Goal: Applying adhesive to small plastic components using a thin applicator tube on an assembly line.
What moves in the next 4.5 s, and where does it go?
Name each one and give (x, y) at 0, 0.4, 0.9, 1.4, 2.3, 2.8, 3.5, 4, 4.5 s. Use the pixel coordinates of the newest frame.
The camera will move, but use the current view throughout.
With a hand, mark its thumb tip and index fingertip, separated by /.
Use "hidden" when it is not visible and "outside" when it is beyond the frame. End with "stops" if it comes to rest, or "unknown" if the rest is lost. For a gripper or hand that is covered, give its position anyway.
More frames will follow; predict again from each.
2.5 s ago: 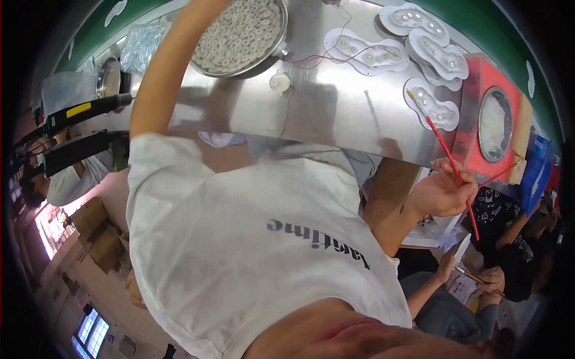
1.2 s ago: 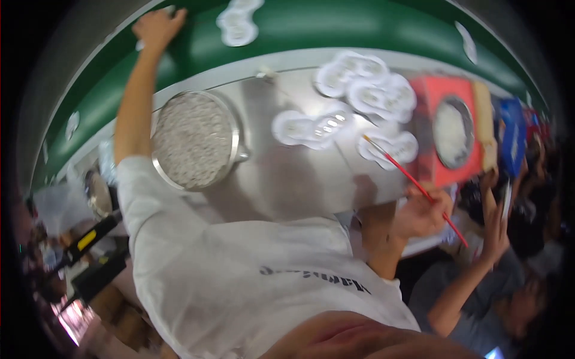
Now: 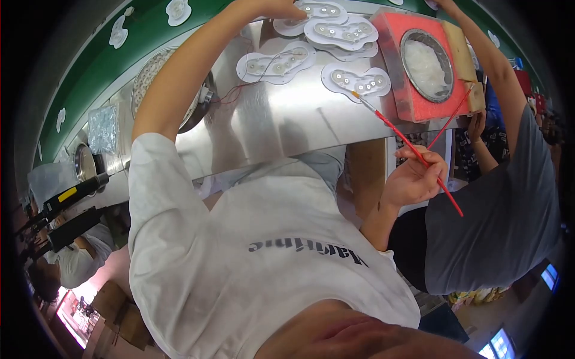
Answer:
red-handled brush: (415, 152) (418, 149) (462, 101) (463, 95) (461, 94) (405, 126) (382, 131) (377, 136) (367, 142)
white plastic gear housing: (312, 14) (278, 10) (300, 90) (293, 114) (317, 107) (318, 94) (303, 108) (299, 108) (292, 109)
left hand: (303, 15)/outside outside (275, 55)/(322, 63) (271, 88)/(311, 92) (298, 79)/(337, 88) (295, 70)/(335, 71) (276, 86)/(312, 75) (274, 79)/(314, 74) (267, 78)/(310, 72)
right hand: (441, 167)/(424, 153) (444, 164)/(429, 151) (463, 90)/(453, 86) (465, 85)/(452, 83) (475, 96)/(464, 93) (436, 133)/(419, 125) (410, 150)/(398, 133) (414, 155)/(395, 139) (402, 159)/(384, 142)

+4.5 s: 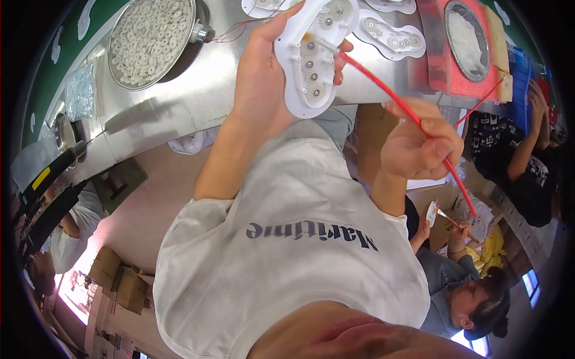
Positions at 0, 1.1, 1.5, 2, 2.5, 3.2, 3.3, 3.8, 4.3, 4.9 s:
red-handled brush: (409, 111) (395, 123) (394, 119) (394, 120) (397, 112) (410, 110) (403, 106) (404, 114) (405, 101) (393, 108)
white plastic gear housing: (314, 52) (295, 36) (291, 35) (276, 32) (284, 36) (277, 36) (274, 34) (275, 37) stops
left hand: (283, 9)/(346, 9) outside outside outside outside outside outside outside outside outside
right hand: (449, 144)/(429, 116) (431, 142)/(409, 116) (428, 136)/(406, 113) (429, 133)/(403, 118) (437, 123)/(412, 103) (436, 104)/(410, 96) (437, 104)/(407, 94) (437, 116)/(407, 101) (447, 116)/(421, 96) (433, 122)/(405, 101)

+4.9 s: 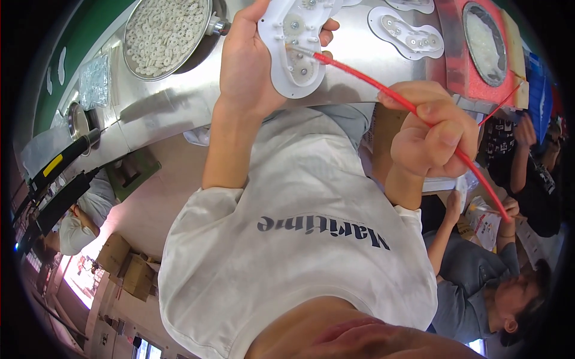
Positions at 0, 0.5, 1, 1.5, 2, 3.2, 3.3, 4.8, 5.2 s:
red-handled brush: (413, 109) (424, 99) (434, 95) (441, 85) (452, 78) (449, 93) (448, 87) (436, 88) (421, 103)
white plastic gear housing: (296, 32) (298, 32) (307, 35) (312, 41) (315, 41) (307, 35) (305, 33) (306, 45) (301, 44)
left hand: outside outside outside (275, 10)/(333, 5) (277, 11)/(340, 3) (268, 13)/(318, 0) (267, 12)/outside (272, 19)/(322, 5) (270, 19)/(318, 4)
right hand: (453, 125)/(425, 102) (465, 119)/(439, 95) (470, 110)/(446, 89) (472, 99)/(449, 81) (481, 95)/(460, 73) (474, 101)/(449, 82) (477, 100)/(452, 79) (471, 103)/(445, 82) (452, 115)/(429, 93)

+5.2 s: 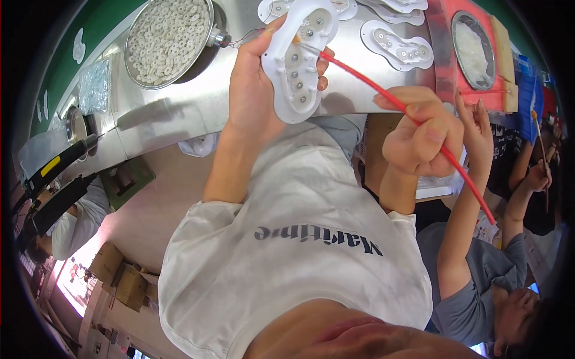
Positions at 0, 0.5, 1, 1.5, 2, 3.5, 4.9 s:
red-handled brush: (409, 111) (416, 106) (411, 88) (431, 75) (423, 75) (436, 75) (504, 129)
white plastic gear housing: (297, 58) (295, 61) (285, 52) outside hidden outside outside
white plastic gear housing: hidden hidden hidden outside hidden outside (350, 81)
small motor with wires: (219, 39) (219, 39) (219, 39) (219, 39) (220, 31) (242, 5) (242, 5)
left hand: (268, 33)/(313, 19) (271, 19)/(324, 15) (260, 34)/(305, 19) outside (223, 5)/outside outside (327, 29)/(384, 60)
right hand: (438, 120)/(416, 101) (447, 115)/(422, 100) (446, 102)/(423, 83) (468, 98)/(445, 82) (463, 97)/(442, 82) (471, 97)/(450, 81) (513, 133)/(503, 124)

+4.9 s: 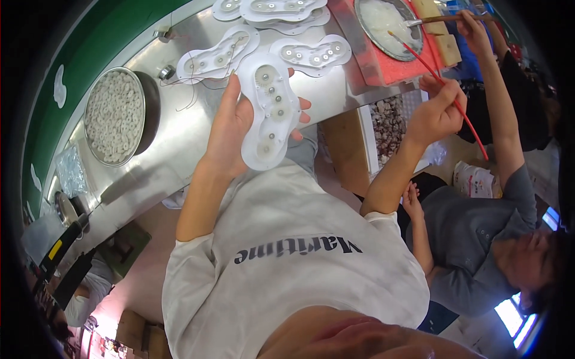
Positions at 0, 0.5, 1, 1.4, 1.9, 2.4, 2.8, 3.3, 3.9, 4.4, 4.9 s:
red-handled brush: (445, 85) (440, 75) (444, 73) (443, 69) (405, 75) (329, 112) (332, 116) (331, 117) (318, 135) (320, 145) (314, 152)
white plastic gear housing: (269, 110) (263, 115) (260, 115) (275, 108) (279, 79) (234, 113) (235, 116) (233, 115) (223, 116) (218, 112) (207, 112)
left hand: (231, 74)/(295, 77) (231, 81)/(288, 84) (229, 82)/(285, 86) (245, 70)/(300, 80) (247, 39)/(307, 53) (197, 78)/(247, 60) (194, 83)/(243, 59) (190, 84)/(243, 63) (181, 84)/(237, 65) (176, 81)/(226, 60) (160, 81)/(205, 50)
right hand: (455, 86)/(442, 81) (446, 65)/(432, 63) (453, 63)/(434, 58) (460, 70)/(444, 66) (446, 84)/(426, 78) (357, 123)/(343, 105) (365, 132)/(346, 114) (369, 131)/(346, 110) (356, 151)/(334, 130) (354, 157)/(331, 136) (354, 152)/(326, 140)

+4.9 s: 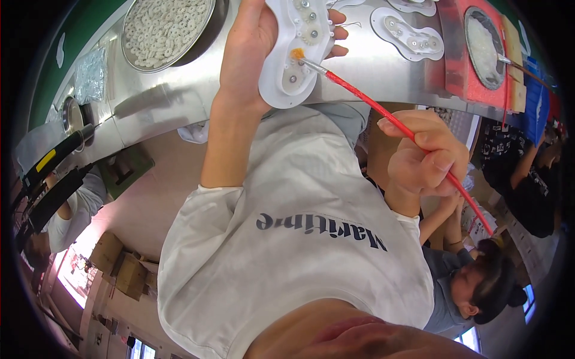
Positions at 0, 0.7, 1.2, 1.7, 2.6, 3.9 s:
red-handled brush: (409, 133) (398, 143) (423, 116) (419, 103) (413, 114) (427, 115)
white plastic gear housing: (297, 38) (296, 38) (295, 37) (300, 39) (297, 42) (301, 50)
right hand: (451, 153)/(424, 126) (439, 165)/(410, 133) (461, 123)/(432, 113) (460, 111)/(429, 95) (455, 119)/(424, 108) (475, 120)/(443, 102)

